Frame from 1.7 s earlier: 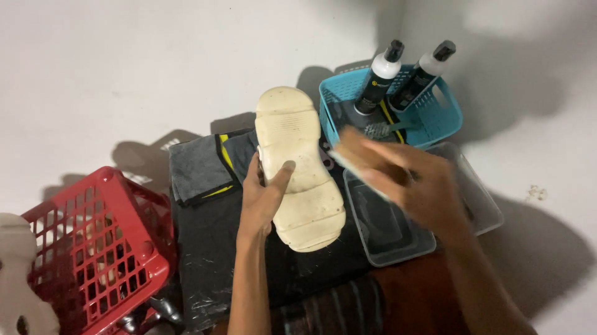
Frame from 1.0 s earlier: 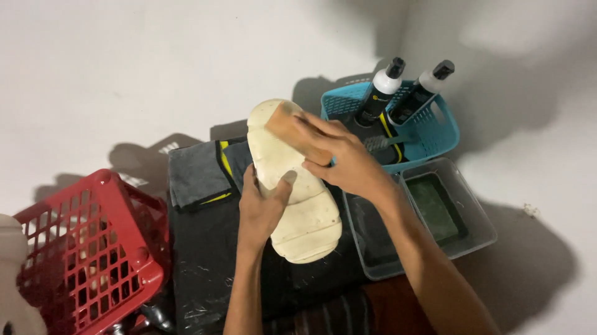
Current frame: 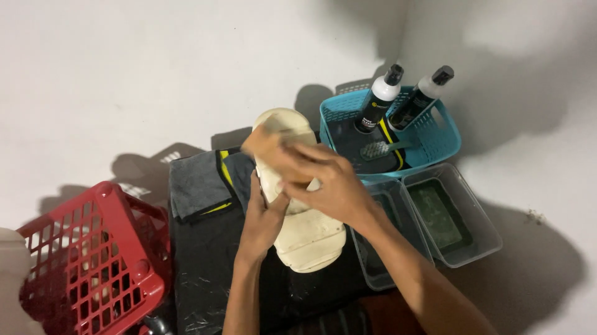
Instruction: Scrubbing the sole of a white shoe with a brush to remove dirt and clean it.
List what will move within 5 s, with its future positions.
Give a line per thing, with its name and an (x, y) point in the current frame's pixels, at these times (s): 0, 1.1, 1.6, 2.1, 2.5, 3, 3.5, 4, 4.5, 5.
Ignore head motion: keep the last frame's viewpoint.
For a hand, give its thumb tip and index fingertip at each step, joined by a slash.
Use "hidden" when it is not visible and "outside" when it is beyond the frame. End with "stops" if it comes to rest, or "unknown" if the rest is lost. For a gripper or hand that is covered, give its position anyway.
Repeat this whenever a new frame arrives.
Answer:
white clog shoe: (298, 193) (297, 185) (297, 197) (271, 206) (278, 212) (282, 209) (280, 210) (281, 211) (279, 209) (276, 201)
wooden scrub brush: (278, 156) (301, 158) (298, 147) (286, 164) (289, 171) (282, 151) (289, 164) (300, 198) (297, 196) (290, 175)
left hand: (294, 181)/(256, 168) (299, 200)/(257, 170) (294, 187)/(267, 184) (227, 177)/(248, 189) (232, 178)/(258, 196) (233, 181)/(258, 213) (232, 176)/(251, 205) (234, 178)/(251, 207) (240, 175)/(251, 205) (235, 162)/(248, 193)
right hand: (281, 179)/(272, 145) (310, 181)/(307, 140) (305, 171)/(307, 132) (291, 180)/(283, 158) (294, 188)/(282, 166) (285, 170)/(280, 157) (294, 185)/(282, 165) (312, 218)/(292, 201) (310, 218)/(288, 205) (299, 202)/(281, 180)

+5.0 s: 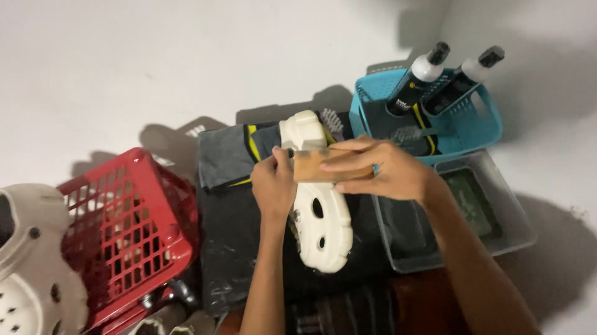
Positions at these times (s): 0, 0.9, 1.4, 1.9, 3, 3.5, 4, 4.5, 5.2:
white clog shoe: (312, 190) (320, 205) (316, 200) stops
wooden scrub brush: (333, 165) (340, 186) (361, 210) (357, 215) (346, 275) (351, 252) (353, 248) (352, 188) (354, 161)
left hand: (276, 148)/(287, 180) (286, 154)/(294, 185) (304, 151)/(300, 185) (313, 158)/(303, 185) (314, 158)/(304, 183) (312, 158)/(303, 184) (301, 153)/(301, 186) (283, 151)/(299, 187) (293, 154)/(300, 182)
right hand: (340, 192)/(323, 169) (343, 204)/(333, 185) (369, 239)/(357, 222) (363, 243)/(355, 228) (367, 295)/(343, 287) (374, 274)/(352, 266) (372, 273)/(333, 227) (357, 213)/(353, 165) (351, 179)/(346, 157)

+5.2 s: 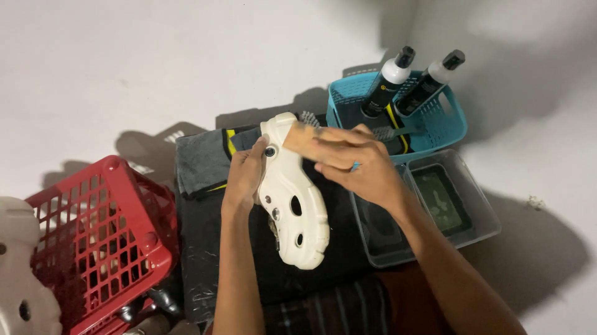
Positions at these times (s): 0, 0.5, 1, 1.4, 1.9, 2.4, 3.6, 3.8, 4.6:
wooden scrub brush: (320, 146) (311, 155) (302, 114) (294, 111) (296, 105) (300, 119) (309, 118) (307, 120) (296, 125)
left hand: (262, 144)/(271, 171) (259, 143)/(267, 173) (293, 155)/(278, 172) (310, 169)/(287, 164) (308, 167)/(288, 161) (310, 165)/(289, 159) stops
right hand: (318, 164)/(312, 143) (307, 178)/(300, 157) (303, 126)/(300, 108) (297, 124)/(294, 104) (295, 120)/(294, 105) (307, 139)/(303, 121) (308, 130)/(304, 109) (301, 134)/(298, 116) (290, 145)/(290, 123)

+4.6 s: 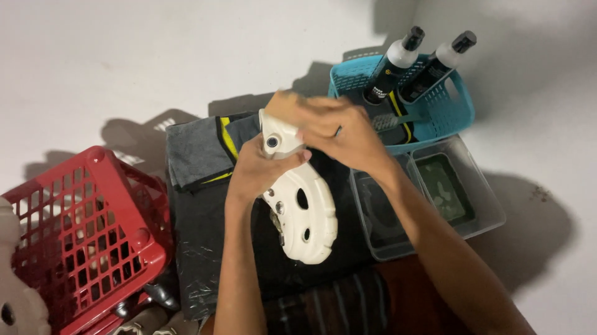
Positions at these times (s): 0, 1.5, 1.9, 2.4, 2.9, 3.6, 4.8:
wooden scrub brush: (301, 114) (301, 117) (325, 154) (319, 165) (310, 157) (319, 180) (316, 176)
left hand: (315, 157)/(295, 149) (269, 145)/(280, 159) (267, 145)/(280, 161) (269, 145)/(274, 162) (264, 148)/(273, 161) (262, 149)/(270, 161) (272, 152)/(270, 157)
right hand: (294, 136)/(294, 112) (297, 134)/(294, 119) (334, 176)/(313, 150) (333, 189)/(310, 162) (322, 181)/(299, 158) (335, 199)/(311, 181) (331, 200)/(309, 186)

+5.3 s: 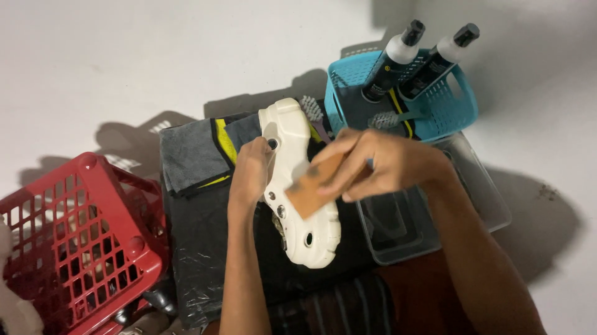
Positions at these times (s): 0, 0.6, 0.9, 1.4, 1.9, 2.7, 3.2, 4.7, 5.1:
wooden scrub brush: (323, 183) (325, 247) (339, 216) (332, 226) (312, 133) (314, 99) (307, 94) (306, 127) (324, 149)
left hand: (270, 154)/(270, 160) (262, 140)/(250, 153) (264, 140)/(253, 152) (266, 140)/(256, 155) (264, 144)/(276, 161) (268, 145)/(277, 164) (266, 149)/(274, 162) (273, 139)/(274, 154) (261, 158)/(259, 158)
right hand: (344, 206)/(320, 197) (349, 247)/(326, 264) (366, 220)/(344, 228) (349, 232)/(334, 245) (317, 160)/(305, 138) (320, 115)/(321, 86) (306, 114)/(310, 90) (318, 154)/(313, 104) (340, 181)/(330, 126)

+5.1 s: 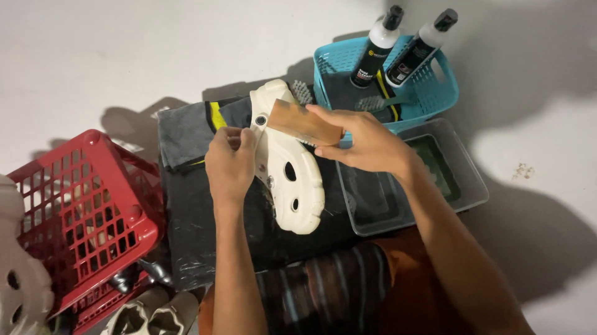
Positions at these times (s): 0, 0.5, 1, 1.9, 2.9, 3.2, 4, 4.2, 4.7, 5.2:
wooden scrub brush: (304, 124) (298, 128) (301, 128) (301, 129) (298, 136) (296, 132) (300, 134) (305, 116) (303, 122) (302, 128)
left hand: (248, 133)/(248, 135) (251, 134)/(255, 127) (259, 133)/(257, 128) (260, 140)/(250, 126) (258, 144)/(253, 131) (253, 149)/(249, 141) (256, 151)/(254, 137) stops
right hand: (318, 153)/(310, 103) (308, 153)/(302, 102) (311, 153)/(300, 106) (296, 148)/(298, 105) (301, 154)/(289, 126) (298, 148)/(292, 122) (309, 161)/(298, 135) (309, 138)/(299, 113) (307, 149)/(303, 123) (309, 157)/(300, 126)

